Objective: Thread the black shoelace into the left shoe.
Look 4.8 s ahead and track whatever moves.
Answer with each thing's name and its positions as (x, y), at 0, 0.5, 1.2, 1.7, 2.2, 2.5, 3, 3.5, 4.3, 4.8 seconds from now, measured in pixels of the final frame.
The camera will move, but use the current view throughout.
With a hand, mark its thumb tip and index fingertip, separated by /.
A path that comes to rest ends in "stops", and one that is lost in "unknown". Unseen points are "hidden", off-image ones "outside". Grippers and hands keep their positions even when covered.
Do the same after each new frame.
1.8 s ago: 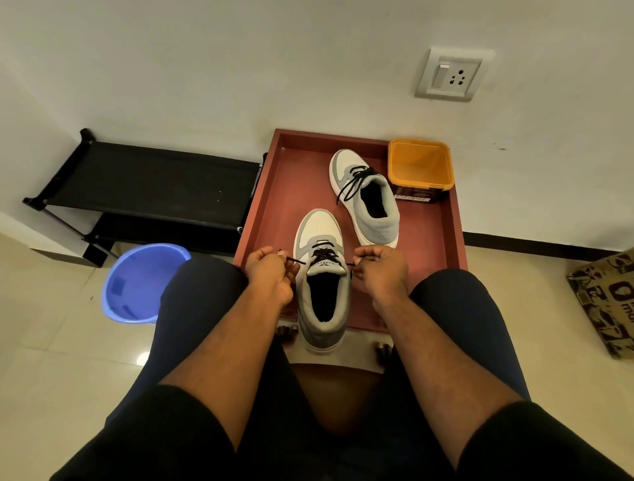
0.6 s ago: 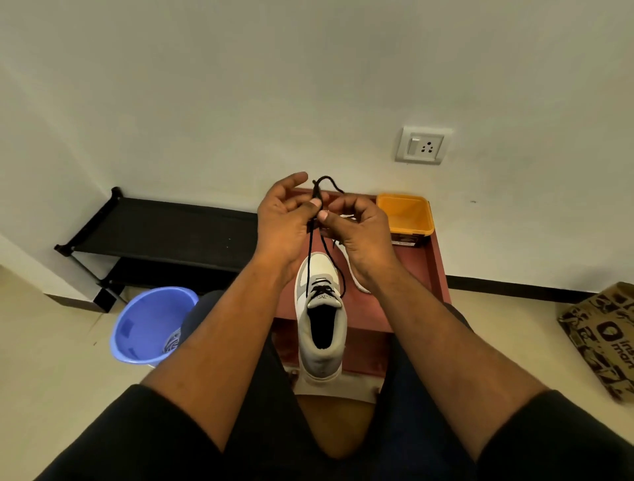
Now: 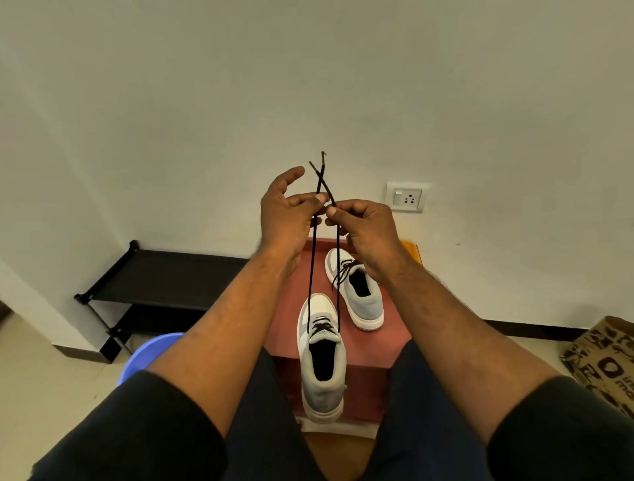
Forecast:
black shoelace: (324, 263) (328, 260) (324, 261) (324, 270) (311, 261) (319, 298) (322, 313) (323, 310) (322, 320) (321, 319)
left hand: (325, 198)/(304, 171) (329, 183)/(311, 150) (329, 205)/(306, 138) (322, 202)/(329, 211) (219, 246)/(228, 244) (206, 277)/(186, 286) (292, 309)/(307, 296) (293, 288)/(294, 295) (306, 325)/(309, 323) (292, 315)/(297, 324)
right hand: (332, 208)/(327, 208) (336, 181)/(332, 176) (336, 186)/(340, 178) (336, 194)/(332, 202) (382, 232)/(382, 232) (399, 278)/(402, 263) (362, 316)/(346, 304) (350, 316)/(347, 318) (343, 324)/(334, 326) (365, 318)/(355, 313)

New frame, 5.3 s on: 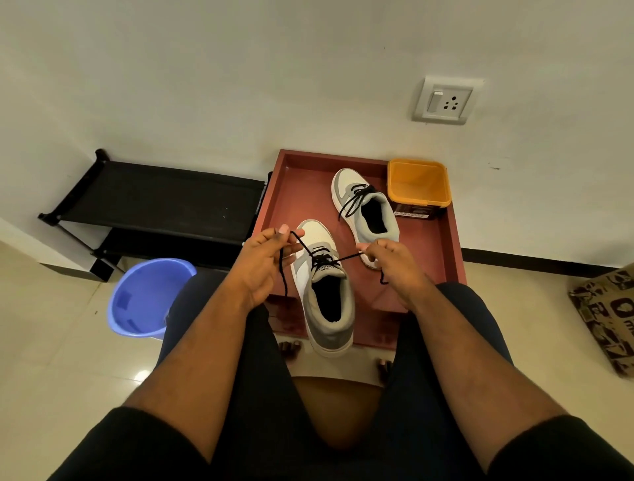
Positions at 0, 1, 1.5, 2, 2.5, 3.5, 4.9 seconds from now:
black shoelace: (323, 260) (325, 266) (329, 260) (331, 232) (343, 197) (335, 188) (327, 251)
left hand: (288, 227)/(296, 237) (309, 232)/(316, 235) (309, 204)/(313, 193) (328, 172)/(337, 150) (346, 99)/(360, 81) (346, 68)/(342, 34) (309, 226)/(310, 219)
right hand: (361, 247)/(370, 258) (335, 243)/(336, 244) (366, 213)/(364, 227) (341, 202)/(335, 186) (365, 117)/(360, 97) (328, 190)/(336, 183) (348, 239)/(341, 232)

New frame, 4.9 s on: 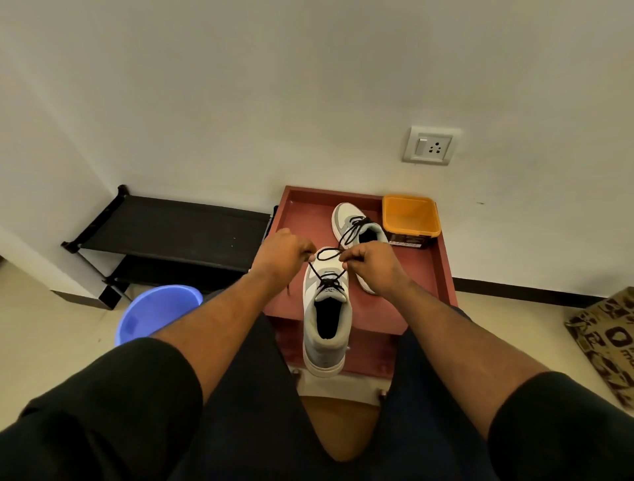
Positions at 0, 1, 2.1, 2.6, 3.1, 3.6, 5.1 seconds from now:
left hand: (312, 251)/(313, 245) (323, 254)/(320, 239) (321, 249)/(324, 252) (322, 250)/(324, 247) (341, 262)/(334, 275) (297, 274)/(293, 285) (288, 273)/(281, 262)
right hand: (347, 263)/(341, 257) (335, 265)/(336, 256) (333, 270)/(333, 261) (334, 267)/(331, 268) (337, 269)/(330, 273) (352, 281)/(349, 286) (357, 285)/(356, 280)

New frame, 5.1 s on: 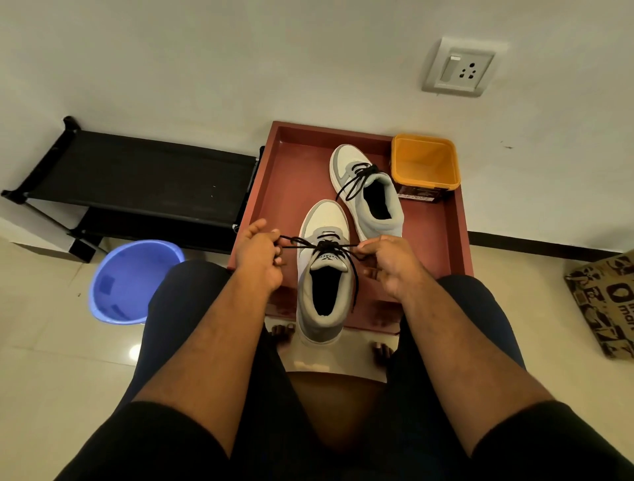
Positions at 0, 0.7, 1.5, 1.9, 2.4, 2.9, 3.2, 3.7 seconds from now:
white and grey sneaker: (325, 271) (319, 272) (316, 222) (319, 182) (318, 178) (271, 122) (94, 85) (71, 119)
white and grey sneaker: (368, 193) (368, 193) (365, 203) (363, 189) (363, 183) (333, 123) (170, 86) (112, 114)
black shoelace: (326, 247) (325, 247) (313, 205) (318, 165) (317, 173) (275, 120) (113, 88) (84, 119)
left hand: (277, 237)/(269, 223) (317, 263)/(299, 222) (323, 265)/(323, 249) (314, 215)/(317, 209) (308, 222)/(309, 224) (272, 177)/(278, 187) (90, 149)/(115, 159) (61, 156)/(78, 164)
right hand: (359, 252)/(359, 246) (336, 270)/(354, 242) (388, 244)/(372, 230) (357, 221)/(352, 216) (354, 229)/(347, 226) (327, 176)/(318, 181) (147, 155)/(148, 162) (96, 158)/(97, 159)

